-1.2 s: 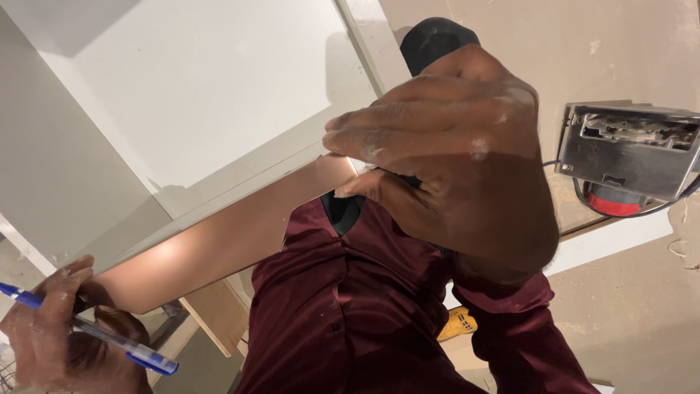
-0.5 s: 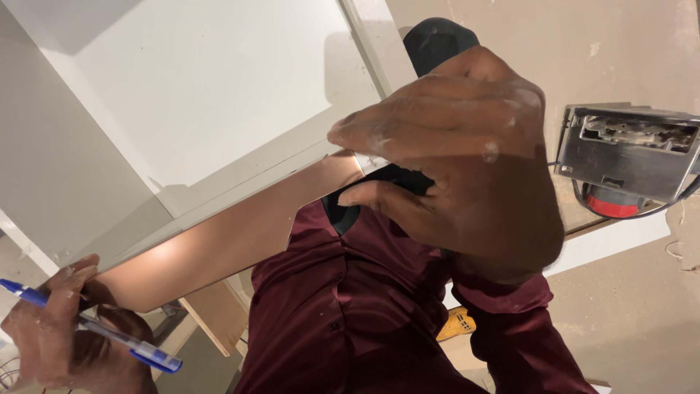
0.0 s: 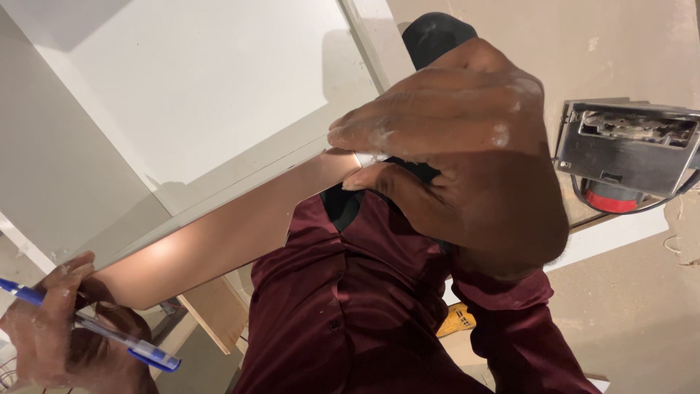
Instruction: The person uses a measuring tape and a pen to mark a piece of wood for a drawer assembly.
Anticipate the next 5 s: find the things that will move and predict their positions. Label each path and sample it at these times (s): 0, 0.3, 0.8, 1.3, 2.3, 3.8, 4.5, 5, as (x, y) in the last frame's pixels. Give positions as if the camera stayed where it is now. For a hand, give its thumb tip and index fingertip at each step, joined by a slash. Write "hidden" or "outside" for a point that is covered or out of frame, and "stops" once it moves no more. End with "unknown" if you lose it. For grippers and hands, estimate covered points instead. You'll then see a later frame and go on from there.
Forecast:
blue ballpoint pen: (90, 325) (89, 329) (88, 331) (86, 331) (91, 330) outside outside (232, 246)
copper-coloured metal drawer handle: (221, 236) (221, 236) (220, 238) (220, 238) (219, 240) (355, 142) (355, 167) (349, 177)
left hand: (96, 313)/(86, 286) (90, 315)/(83, 285) (89, 314)/(74, 280) (97, 323)/(78, 280) (115, 298)/(85, 284) outside (30, 387)/(34, 370) (232, 247)/(213, 240)
right hand: (336, 188)/(343, 152) (334, 187)/(342, 158) (328, 191)/(338, 155) (333, 190)/(346, 154) (337, 187)/(346, 147) (418, 139)/(419, 100) (386, 168)/(389, 114) (406, 174)/(404, 129)

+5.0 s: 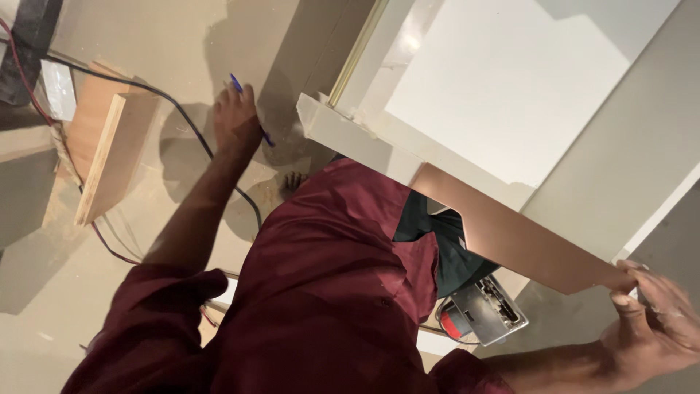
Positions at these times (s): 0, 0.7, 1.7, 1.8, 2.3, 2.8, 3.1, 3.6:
blue ballpoint pen: (252, 111) (515, 200) hidden hidden hidden hidden hidden hidden
copper-coloured metal drawer handle: (518, 241) (478, 215) (538, 216) (549, 217) (537, 210) (521, 210) (514, 219) (552, 219)
left hand: (251, 112)/(244, 85) (545, 239)/(633, 142) (516, 227)/(563, 208) (527, 225)/(569, 210) (534, 266)/(561, 207) (539, 279)/(553, 210) (529, 288)/(550, 224) (571, 253)/(564, 231)
right hand: (607, 297)/(630, 285) (634, 280)/(649, 270) (636, 286)/(640, 269) (640, 292)/(647, 273) (658, 297)/(699, 268) (677, 268)/(666, 252) (666, 257)/(647, 256) (633, 260)/(614, 259)

